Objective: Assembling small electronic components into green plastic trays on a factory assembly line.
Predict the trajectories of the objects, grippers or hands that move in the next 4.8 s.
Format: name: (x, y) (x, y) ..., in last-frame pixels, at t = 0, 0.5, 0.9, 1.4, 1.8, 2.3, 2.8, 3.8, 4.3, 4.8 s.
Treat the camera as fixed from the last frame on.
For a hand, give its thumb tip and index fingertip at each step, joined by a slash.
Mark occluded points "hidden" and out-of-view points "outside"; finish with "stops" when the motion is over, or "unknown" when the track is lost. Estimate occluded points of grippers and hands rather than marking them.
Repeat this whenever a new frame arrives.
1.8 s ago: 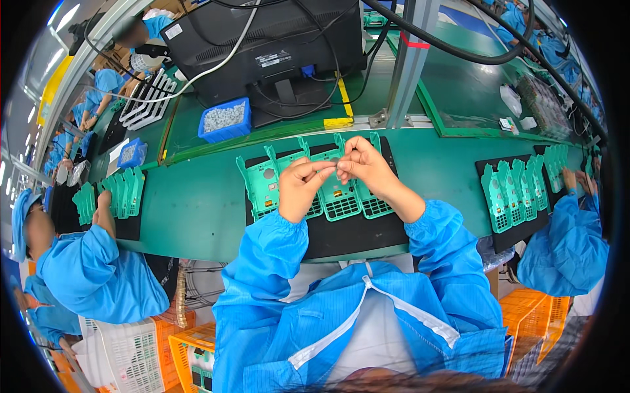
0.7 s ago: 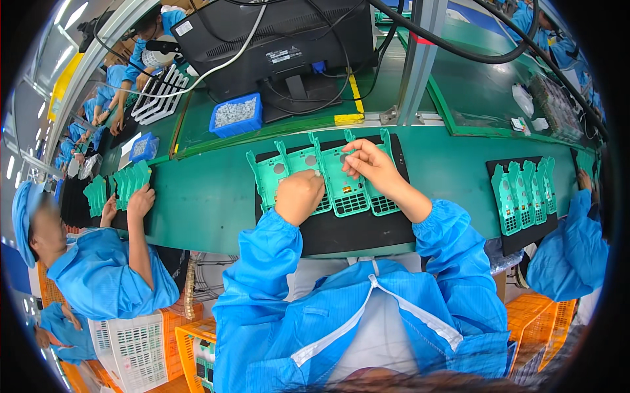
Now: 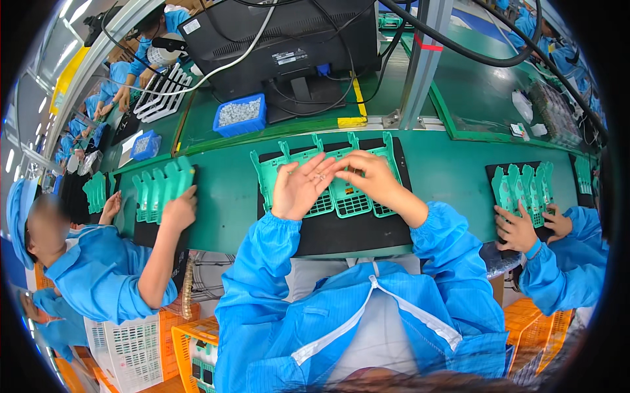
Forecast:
left hand: (294, 160)/(324, 153) (299, 166)/(329, 157) (313, 170)/(328, 158) (331, 182)/(330, 170) (333, 184)/(331, 177) (331, 184)/(329, 174) (328, 183)/(327, 175) (299, 185)/(298, 179) (288, 190)/(287, 186) (290, 193)/(289, 189)

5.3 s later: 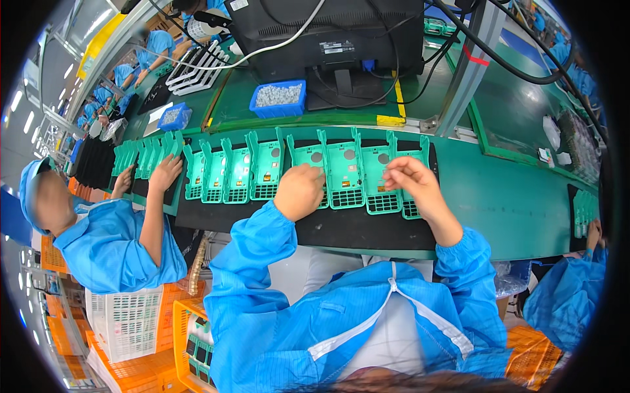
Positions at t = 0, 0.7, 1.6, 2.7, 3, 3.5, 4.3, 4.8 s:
black tray with four green housings: (360, 192) (366, 194) (542, 225) stops
black tray with four green housings: (231, 185) (231, 185) (234, 180) (365, 182) stops
left hand: (318, 189)/(323, 180) (280, 216)/(283, 198) (278, 221)/(281, 201) (428, 250)/(438, 233) (409, 137)/(424, 145) (391, 135)/(417, 143) (411, 163)/(414, 154) (414, 167)/(416, 158)
right hand: (398, 171)/(392, 166) (444, 200)/(450, 172) (536, 194)/(533, 185) (423, 146)/(424, 127) (437, 140)/(436, 136) (418, 163)/(414, 156) (424, 160)/(427, 150) (427, 155)/(427, 148)

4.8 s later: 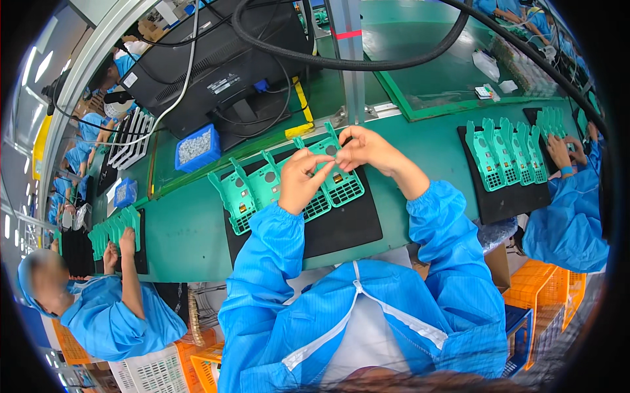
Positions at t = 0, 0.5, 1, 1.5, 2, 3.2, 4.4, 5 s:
left hand: (332, 168)/(331, 159) (342, 168)/(343, 164) (348, 179)/(343, 177) (317, 153)/(324, 146) (296, 147)/(322, 137) (310, 183)/(311, 177) (311, 197)/(310, 195) (273, 167)/(304, 155)
right hand: (342, 151)/(342, 143) (351, 136)/(347, 131) (349, 137)/(346, 133) (346, 137)/(343, 132) (327, 167)/(327, 158) (339, 139)/(334, 138) (327, 148)/(322, 147) (306, 191)/(298, 182)

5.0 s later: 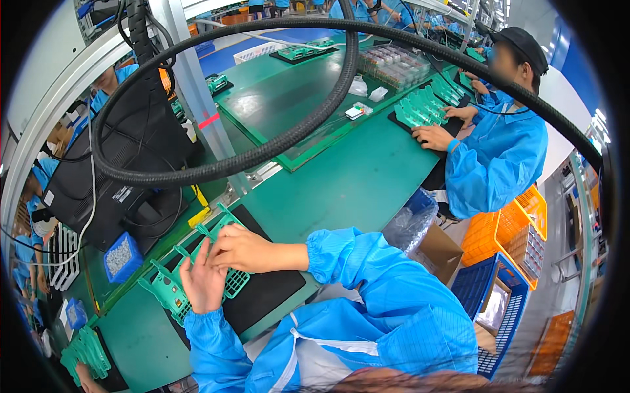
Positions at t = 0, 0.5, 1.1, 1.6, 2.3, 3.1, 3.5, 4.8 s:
left hand: (187, 258)/(210, 239) (192, 260)/(208, 238) (213, 261)/(208, 246) (217, 264)/(214, 258) (195, 281)/(193, 276) (209, 284)/(207, 280) (212, 291)/(209, 284) (122, 253)/(120, 248)
right hand: (222, 269)/(213, 264) (229, 269)/(222, 267) (225, 257)/(220, 252) (223, 257)/(219, 251) (230, 240)/(225, 238) (230, 244)/(223, 241) (229, 247)/(223, 246) unknown

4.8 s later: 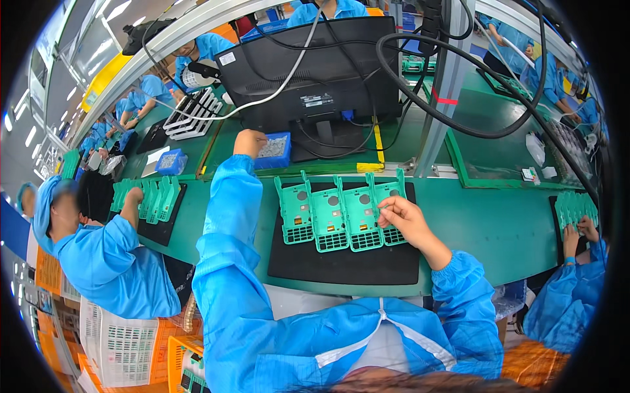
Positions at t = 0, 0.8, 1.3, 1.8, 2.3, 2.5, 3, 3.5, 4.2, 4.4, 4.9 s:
handful of small grey components: hidden hidden (285, 185) (325, 226) hidden hidden hidden hidden hidden hidden hidden
left hand: (265, 146)/(265, 141) (246, 135)/(244, 130) (282, 174)/(294, 163) (311, 208)/(335, 208) (314, 220)/(327, 210) (327, 238)/(323, 228) (322, 239)/(322, 232) (305, 214)/(306, 209) (309, 225)/(310, 218) (305, 228)/(305, 219) (275, 247)/(277, 235)

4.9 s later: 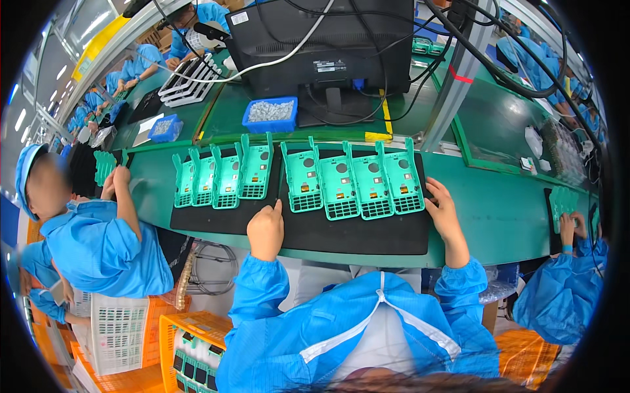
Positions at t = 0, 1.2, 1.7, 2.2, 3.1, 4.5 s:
black tray with four green housings: (353, 198) (523, 224) stops
black tray with four green housings: (224, 189) (267, 206) (337, 194) (341, 197) stops
left hand: (278, 214)/(280, 202) (320, 244)/(323, 230) (392, 253)/(393, 243) (362, 143)/(383, 152) (373, 158)/(393, 164) (383, 176)/(385, 168)
right hand: (425, 200)/(426, 182) (511, 186)/(510, 169) (400, 168)/(394, 145) (400, 162)/(400, 149) (386, 176)/(390, 172) (391, 171)/(397, 169)

